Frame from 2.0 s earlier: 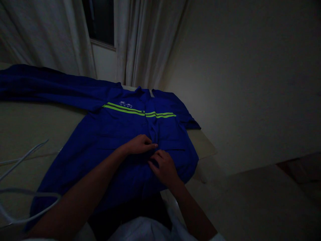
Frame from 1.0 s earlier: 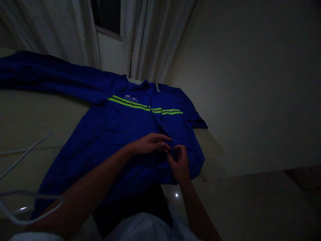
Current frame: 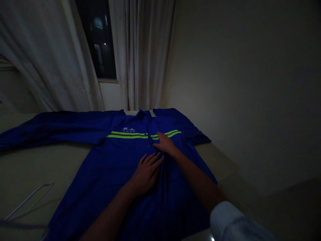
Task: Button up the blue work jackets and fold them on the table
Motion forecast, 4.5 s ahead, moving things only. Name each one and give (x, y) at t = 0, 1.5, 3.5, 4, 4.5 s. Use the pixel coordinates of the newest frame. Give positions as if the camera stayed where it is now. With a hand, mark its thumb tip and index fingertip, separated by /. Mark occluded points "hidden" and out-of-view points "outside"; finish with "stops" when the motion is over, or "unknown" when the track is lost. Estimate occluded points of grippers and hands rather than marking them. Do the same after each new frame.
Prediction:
blue work jacket with green stripes: (148, 164) (151, 154) (144, 159) (149, 155) (153, 157)
right hand: (154, 144)/(156, 136) (141, 155)/(144, 149) (149, 143)/(148, 141) (172, 134)/(170, 128) (170, 134)/(169, 129)

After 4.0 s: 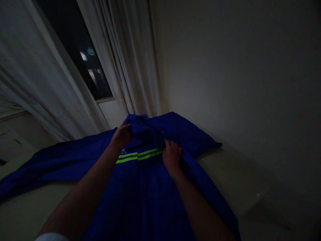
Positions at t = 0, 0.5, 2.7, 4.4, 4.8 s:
blue work jacket with green stripes: (141, 181) (148, 183) (144, 185) (134, 237) outside
right hand: (167, 148)/(165, 140) (165, 147)/(164, 141) (159, 148)/(161, 148) outside/(229, 236) outside

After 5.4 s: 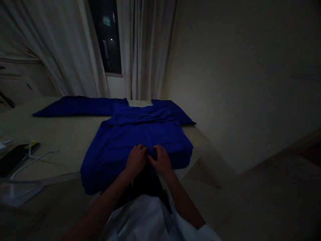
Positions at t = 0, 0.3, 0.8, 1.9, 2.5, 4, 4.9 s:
right hand: (152, 154)/(153, 148) (154, 154)/(152, 147) (156, 153)/(155, 149) (157, 151)/(157, 148) (156, 146)/(155, 147) (152, 152)/(151, 150) (152, 150)/(153, 150)

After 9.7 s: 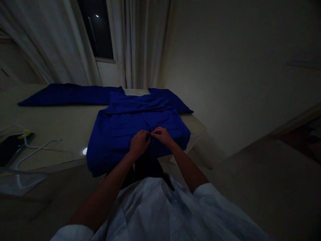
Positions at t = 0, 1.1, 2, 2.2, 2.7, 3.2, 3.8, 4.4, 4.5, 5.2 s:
left hand: (149, 137)/(149, 135) (144, 124)/(145, 124) (144, 124)/(147, 123) (144, 125)/(146, 124) stops
right hand: (151, 133)/(151, 134) (149, 124)/(148, 124) (149, 123)/(147, 123) (147, 125)/(146, 124) stops

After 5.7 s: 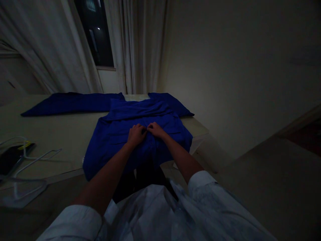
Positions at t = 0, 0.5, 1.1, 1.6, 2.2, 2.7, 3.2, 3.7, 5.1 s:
left hand: (146, 131)/(146, 130) (144, 128)/(144, 130) (146, 131)/(145, 131) (147, 130)/(146, 130) (147, 132)/(148, 131) (145, 126)/(146, 128) (143, 121)/(144, 121) (143, 121)/(146, 120) (142, 121)/(143, 122)
right hand: (147, 129)/(147, 129) (147, 126)/(146, 126) (148, 128)/(147, 129) (147, 128)/(148, 130) (147, 120)/(147, 119) (150, 122)/(147, 120) (146, 120)/(146, 121) stops

